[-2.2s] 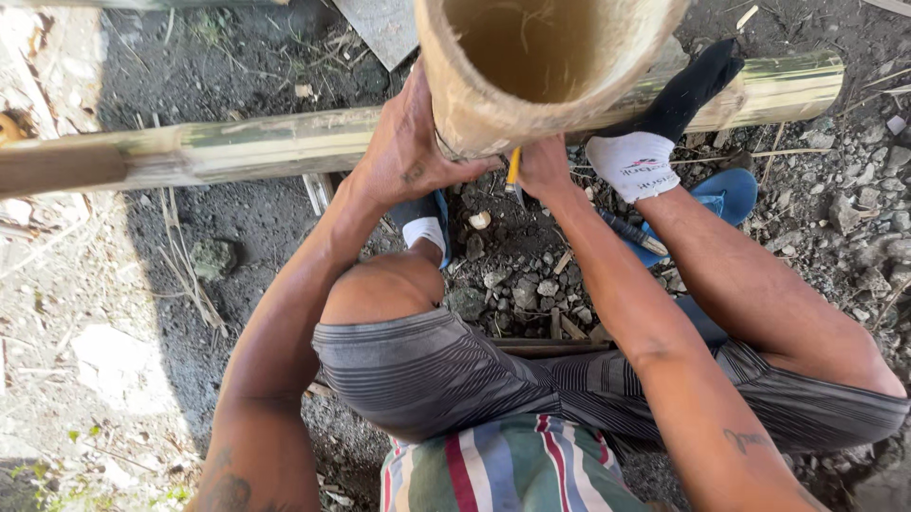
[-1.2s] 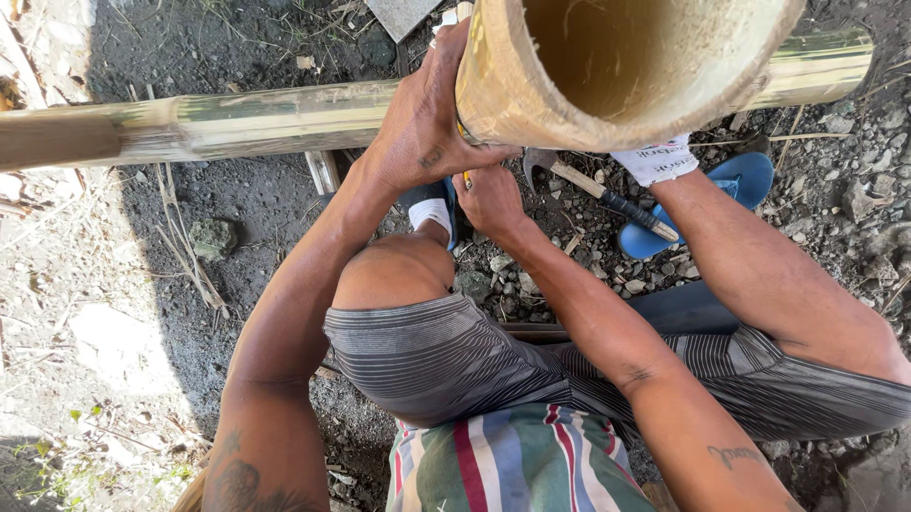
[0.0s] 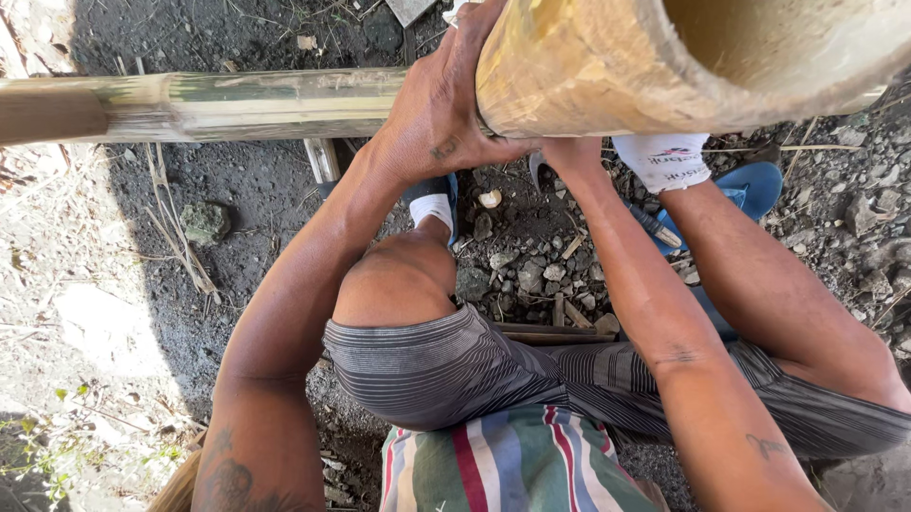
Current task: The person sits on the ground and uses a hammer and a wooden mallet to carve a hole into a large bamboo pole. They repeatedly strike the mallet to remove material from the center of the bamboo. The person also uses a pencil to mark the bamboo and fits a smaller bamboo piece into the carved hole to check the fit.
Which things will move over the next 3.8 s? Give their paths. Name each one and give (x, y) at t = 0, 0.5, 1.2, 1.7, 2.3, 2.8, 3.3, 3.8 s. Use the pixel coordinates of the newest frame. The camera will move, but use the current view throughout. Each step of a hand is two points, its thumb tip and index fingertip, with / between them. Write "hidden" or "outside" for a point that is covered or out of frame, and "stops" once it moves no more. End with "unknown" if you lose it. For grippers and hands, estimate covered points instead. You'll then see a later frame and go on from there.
short thick bamboo tube: (669, 68) (618, 10) outside outside outside outside (451, 6) (422, 33)
yellow pencil: hidden outside (449, 36) (478, 37) (513, 39) (558, 125) (509, 223) (474, 222)
claw hammer: (638, 216) (638, 216) (638, 216) (638, 216) (638, 216) (638, 216) (638, 216) (576, 179)
left hand: (535, 144)/outside (531, 131)/outside (531, 109)/outside (521, 86)/outside (511, 60)/outside (514, 92)/outside (464, 19)/outside (324, 122)/(302, 110)
right hand: (533, 111)/(539, 84) (497, 29)/(497, 11) (442, 39)/(437, 35) (492, 50)/(480, 36) (507, 43)/(504, 58) (561, 103)/(557, 111) (502, 211)/(514, 214) (580, 214)/(589, 193)

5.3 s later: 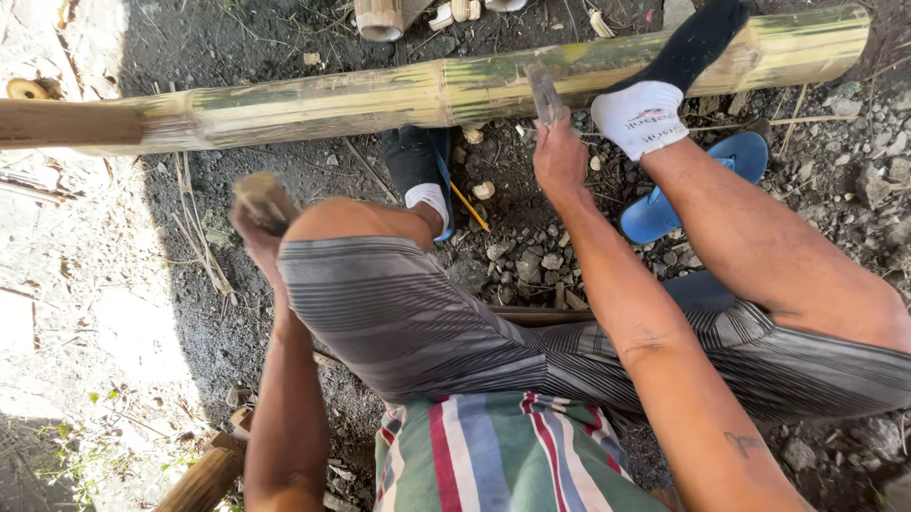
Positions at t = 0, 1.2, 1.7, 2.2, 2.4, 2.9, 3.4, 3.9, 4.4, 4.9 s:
claw hammer: (551, 114) (639, 65) (637, 68) (565, 71) (496, 68) (492, 69) (531, 83) (564, 44) (709, 33) (788, 109)
chisel with thick wooden handle: (265, 206) (599, 45) (607, 53) (438, 14) (337, 3) (431, 35) (557, 13) (577, 24) (588, 31) (572, 34)
left hand: (304, 205)/(237, 191) (580, 68)/outside (585, 80)/(619, 22) (443, 2)/(439, 16) (358, 21)/(351, 16) (433, 11)/(431, 4) (558, 13)/(562, 5) (559, 50)/(574, 12) (561, 66)/(585, 30) (551, 67)/(571, 37)
right hand: (539, 122)/(558, 108) (654, 110)/(667, 104) (653, 113)/(670, 106) (595, 133)/(608, 119) (545, 134)/(552, 118) (541, 124)/(550, 108) (571, 149)/(588, 117) (602, 106)/(610, 104) (629, 149)/(633, 148) (626, 108)/(632, 104)

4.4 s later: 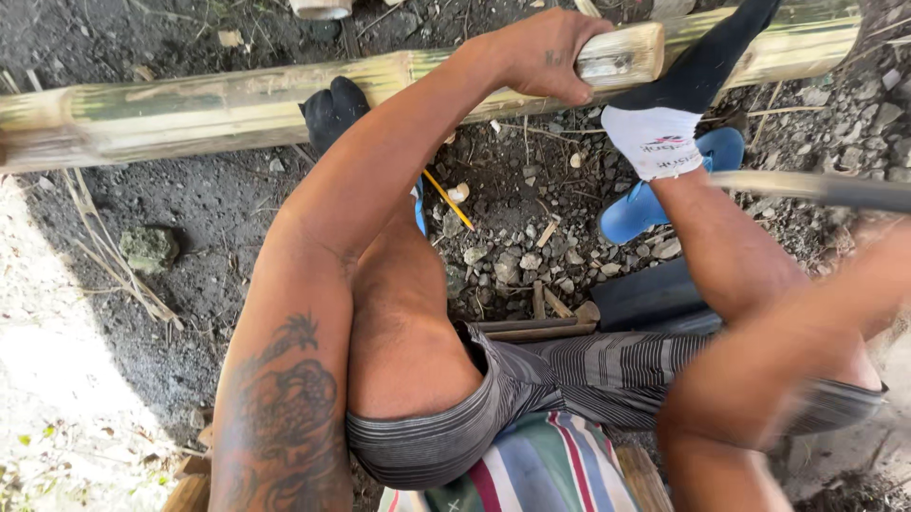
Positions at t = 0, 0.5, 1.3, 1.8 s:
claw hammer: (826, 189) (900, 313) (731, 189) (616, 176)
chisel with thick wooden handle: (609, 58) (596, 68) (586, 69) (585, 91)
left hand: (578, 101)/(605, 55) (570, 105)/(590, 64) (559, 120)/(593, 69) (569, 125)/(596, 66)
right hand: (654, 208)/(657, 205) (652, 161)/(659, 157) (585, 174)/(590, 168) (588, 201)/(594, 191)

